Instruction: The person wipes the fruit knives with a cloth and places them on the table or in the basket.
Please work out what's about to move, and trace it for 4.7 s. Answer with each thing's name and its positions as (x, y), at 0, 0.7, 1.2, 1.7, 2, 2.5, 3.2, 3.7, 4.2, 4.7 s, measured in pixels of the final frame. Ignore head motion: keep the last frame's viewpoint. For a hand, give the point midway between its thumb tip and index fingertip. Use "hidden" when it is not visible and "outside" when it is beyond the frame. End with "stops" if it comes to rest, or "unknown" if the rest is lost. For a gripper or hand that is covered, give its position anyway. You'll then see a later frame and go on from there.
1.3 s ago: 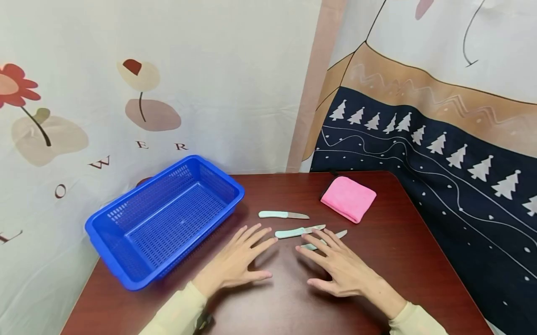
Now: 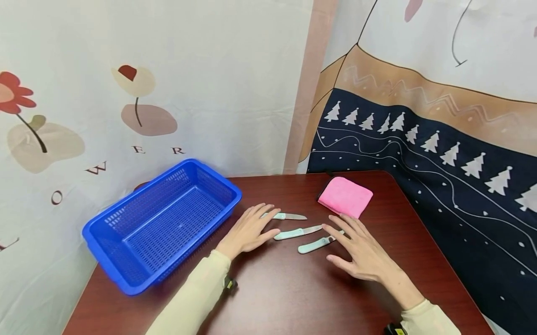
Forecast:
mint-handled fruit knife: (284, 216) (284, 217) (284, 217) (281, 217) (275, 214) (268, 216) (256, 225) (252, 232) stops
left hand: (272, 221) (275, 217) (275, 218) (269, 219) (263, 216) (257, 218) (244, 229) (240, 236) (238, 239) (238, 240)
right hand: (319, 243) (327, 233) (329, 229) (329, 225) (330, 221) (329, 213) (333, 202) (332, 194) (329, 190) (325, 192)

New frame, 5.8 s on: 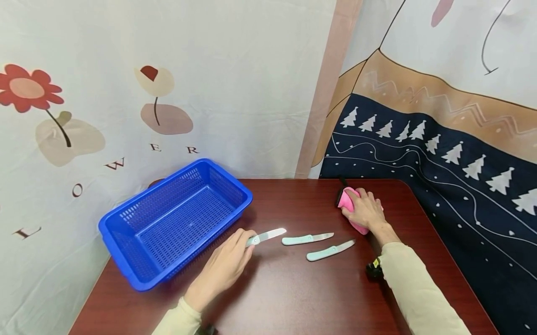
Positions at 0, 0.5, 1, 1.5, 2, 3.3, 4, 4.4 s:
mint-handled fruit knife: (258, 238) (255, 238) (256, 233) (258, 230) (263, 229) (269, 234) stops
pink cloth with black trim: (355, 207) (357, 212) (359, 215) (344, 215) (312, 223) (301, 233) (328, 225) (333, 222)
left hand: (246, 243) (244, 242) (245, 238) (247, 234) (253, 232) (259, 237) stops
right hand: (339, 199) (344, 202) (347, 204) (330, 209) (299, 228) (284, 241) (311, 231) (317, 227)

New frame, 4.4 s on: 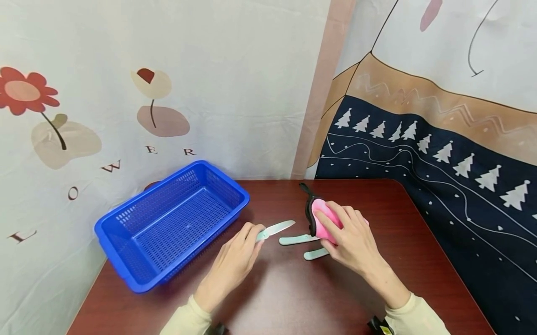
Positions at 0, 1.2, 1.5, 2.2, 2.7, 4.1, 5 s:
pink cloth with black trim: (329, 220) (292, 236) (294, 233) (304, 229) (322, 222) (290, 236) (301, 229)
right hand: (313, 226) (273, 245) (275, 241) (286, 236) (306, 229) (271, 245) (283, 234)

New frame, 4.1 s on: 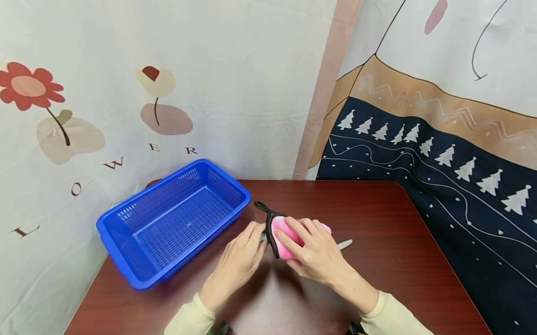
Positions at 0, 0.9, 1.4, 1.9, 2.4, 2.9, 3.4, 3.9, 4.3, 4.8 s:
pink cloth with black trim: (291, 235) (303, 229) (321, 220) (330, 217) (300, 230) (290, 236) (297, 232) (306, 227) (318, 221) (330, 218)
right hand: (272, 244) (285, 234) (302, 226) (313, 222) (281, 239) (272, 245) (278, 240) (288, 234) (300, 229) (311, 223)

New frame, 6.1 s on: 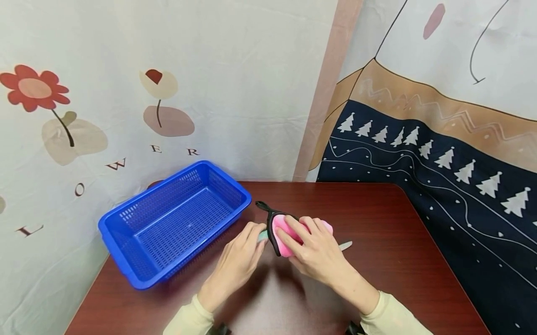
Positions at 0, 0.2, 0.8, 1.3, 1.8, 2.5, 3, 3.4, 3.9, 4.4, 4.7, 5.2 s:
pink cloth with black trim: (293, 234) (294, 234) (304, 229) (318, 223) (332, 221) (319, 226) (296, 240) (295, 241) (309, 227) (325, 215) (326, 217) (295, 243)
left hand: (258, 234) (259, 235) (258, 236) (257, 237) (254, 234) (260, 233) (264, 238) (266, 243) (268, 247) (267, 247) stops
right hand: (274, 241) (275, 240) (286, 235) (299, 231) (314, 226) (300, 230) (280, 247) (278, 247) (291, 235) (306, 220) (307, 221) (279, 249)

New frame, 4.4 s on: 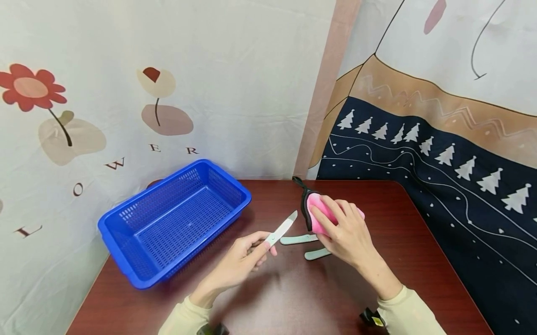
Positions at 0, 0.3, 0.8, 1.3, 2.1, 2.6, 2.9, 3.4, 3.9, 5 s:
pink cloth with black trim: (326, 213) (327, 215) (296, 241) (293, 242) (310, 225) (329, 214) (324, 219) (295, 242) (295, 239) (323, 215)
right hand: (307, 219) (307, 219) (279, 248) (276, 249) (292, 231) (311, 219) (305, 224) (278, 248) (278, 244) (304, 221)

